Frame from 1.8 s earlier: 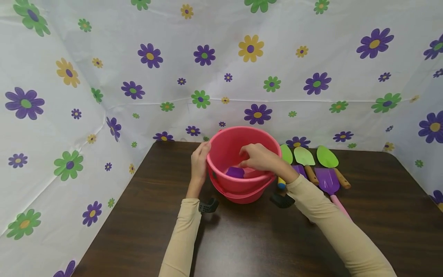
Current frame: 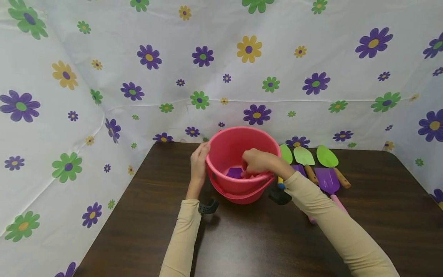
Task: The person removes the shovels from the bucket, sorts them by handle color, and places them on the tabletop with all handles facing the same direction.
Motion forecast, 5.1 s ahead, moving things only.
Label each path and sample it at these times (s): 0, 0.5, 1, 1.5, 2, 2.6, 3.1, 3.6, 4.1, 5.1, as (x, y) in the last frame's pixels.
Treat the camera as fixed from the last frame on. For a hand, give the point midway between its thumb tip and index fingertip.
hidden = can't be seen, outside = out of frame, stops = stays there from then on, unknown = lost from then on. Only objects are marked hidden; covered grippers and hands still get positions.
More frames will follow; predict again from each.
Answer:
purple shovel with pink handle: (241, 173) (240, 172) (241, 171) (241, 163) (249, 158) (266, 148) (283, 142) (303, 138) (317, 142) (348, 146)
right hand: (243, 177) (242, 172) (241, 164) (244, 156) (257, 150) (278, 141) (299, 137) (326, 133) (341, 140) (372, 144)

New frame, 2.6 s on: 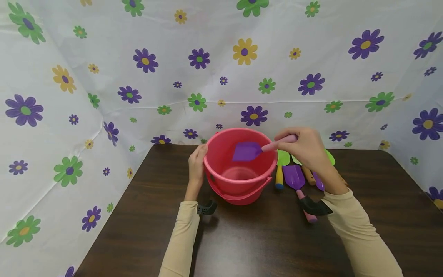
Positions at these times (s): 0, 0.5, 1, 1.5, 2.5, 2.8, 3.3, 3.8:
purple shovel with pink handle: (262, 148) (279, 142) (298, 137) (312, 142) (343, 145) (351, 146) (359, 154) hidden
right hand: (274, 142) (295, 137) (321, 133) (336, 139) (367, 143) (375, 144) (383, 154) unknown

